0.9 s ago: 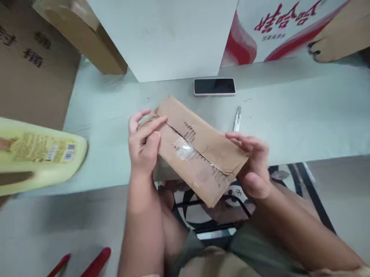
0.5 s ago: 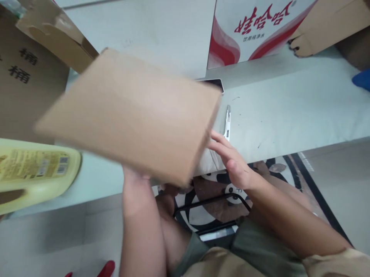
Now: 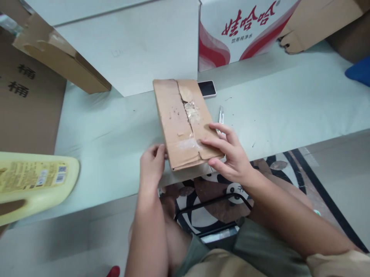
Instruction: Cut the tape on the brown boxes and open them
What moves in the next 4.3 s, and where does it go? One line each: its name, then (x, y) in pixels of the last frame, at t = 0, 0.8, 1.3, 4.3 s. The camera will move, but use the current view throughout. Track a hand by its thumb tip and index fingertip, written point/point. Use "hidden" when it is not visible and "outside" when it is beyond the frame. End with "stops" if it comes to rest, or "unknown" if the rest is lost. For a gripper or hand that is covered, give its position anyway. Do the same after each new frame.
brown cardboard box: (185, 123) (168, 132) (169, 131) (187, 134)
white utility knife: (221, 119) (226, 124) (244, 153) hidden
left hand: (163, 142)/(164, 146) (152, 154)/(157, 138) (178, 173)/(172, 140) (133, 141)/(145, 140)
right hand: (207, 163)/(199, 142) (222, 138)/(221, 134) (245, 162)/(227, 155) (209, 185)/(206, 140)

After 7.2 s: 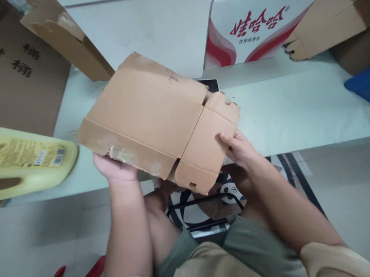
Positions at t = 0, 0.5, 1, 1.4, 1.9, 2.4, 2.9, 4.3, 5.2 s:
brown cardboard box: (159, 122) outside (321, 28) stops
brown cardboard box: (68, 42) (68, 42) (68, 42) (68, 42) (65, 64) (132, 115) (174, 135) (194, 137) (180, 118)
left hand: (87, 132)/(107, 121) (110, 130)/(126, 126) (105, 125)/(125, 124) (82, 144)/(93, 148) (52, 152)/(69, 173) (29, 176)/(44, 168) (99, 134)/(130, 117) (160, 123)/(161, 113) (146, 124)/(160, 136)
right hand: (221, 131)/(214, 133) outside/(369, 139) (339, 58)/(341, 62) (226, 86)/(223, 84) (56, 77)/(53, 72) (134, 108)/(146, 123) (225, 148)/(219, 144) (225, 155)/(220, 140) (208, 160)/(204, 129)

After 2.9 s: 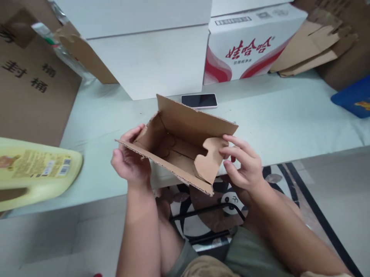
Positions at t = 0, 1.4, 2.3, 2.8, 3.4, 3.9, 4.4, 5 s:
brown cardboard box: (176, 146) (195, 147) (182, 130) (186, 145) (182, 144) (189, 139) (188, 132) (189, 130)
white utility knife: (225, 142) (225, 142) (225, 142) (225, 142) (227, 137) (234, 128) (270, 164) (247, 165)
left hand: (112, 148)/(139, 132) (164, 136)/(165, 126) (152, 137)/(163, 147) (164, 143)/(159, 127) (170, 146)/(167, 133) (202, 180)/(199, 159) (206, 164)/(202, 151) (208, 164)/(201, 154)
right hand: (224, 160)/(219, 156) (224, 167)/(220, 152) (209, 170)/(205, 141) (216, 171)/(205, 146) (218, 149)/(219, 148) (231, 141)/(231, 132) (275, 161)/(264, 157) (240, 161)/(227, 158)

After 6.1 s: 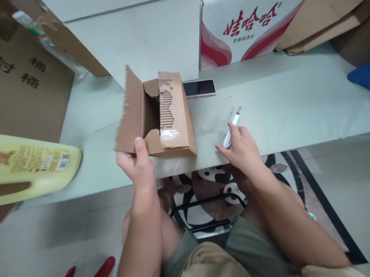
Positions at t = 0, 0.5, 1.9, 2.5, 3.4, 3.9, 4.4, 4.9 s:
brown cardboard box: (159, 115) (182, 121) (174, 140) (182, 156) (159, 112) (363, 41) (279, 54) (279, 54)
left hand: (138, 137)/(129, 131) (147, 142)/(139, 134) (127, 138)/(134, 144) (153, 142)/(153, 143) (125, 132)/(127, 127) (126, 134)/(133, 126) (139, 129)/(129, 128) (114, 144)/(108, 148)
right hand: (217, 143)/(226, 124) (207, 154)/(205, 128) (243, 124)/(231, 137) (236, 137)/(223, 120) (219, 142)/(216, 142) (334, 128)/(360, 127) (344, 41)/(359, 26) (238, 100)/(239, 94)

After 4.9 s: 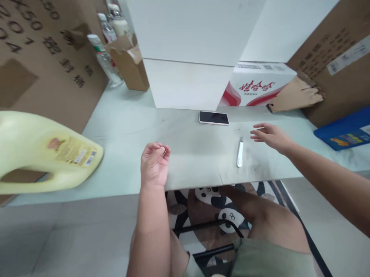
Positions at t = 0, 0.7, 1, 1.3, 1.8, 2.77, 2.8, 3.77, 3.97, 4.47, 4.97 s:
brown cardboard box: (130, 63) (130, 63) (128, 76) (126, 91) (192, 167) (218, 154) (218, 154) (217, 154) (217, 155) (198, 144) (216, 126)
left hand: (166, 147)/(156, 149) (136, 149)/(131, 153) (148, 140)/(150, 146) (125, 146)/(125, 148) (133, 145)/(146, 141) (197, 148)/(189, 136) (198, 148)/(189, 135) (201, 148)/(202, 139) (201, 148)/(205, 140) (173, 145)/(178, 137) unknown
right hand: (251, 132)/(252, 128) (132, 71)/(129, 82) unknown

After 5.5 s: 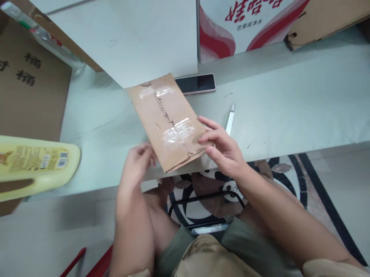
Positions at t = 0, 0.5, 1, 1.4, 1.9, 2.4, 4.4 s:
brown cardboard box: (169, 123) (152, 141) (153, 140) (154, 140) (165, 141) (181, 143) (182, 142)
white utility knife: (230, 121) (230, 121) (230, 121) (228, 124) (249, 118) hidden hidden
left hand: (153, 146)/(154, 153) (144, 153)/(146, 140) (140, 152)/(146, 139) (141, 152)/(146, 138) (151, 152)/(158, 140) (174, 157)/(177, 142) (174, 157)/(177, 142)
right hand: (203, 152)/(198, 144) (188, 169)/(183, 156) (202, 147)/(197, 133) (222, 136)/(221, 128) (226, 129)/(229, 115) unknown

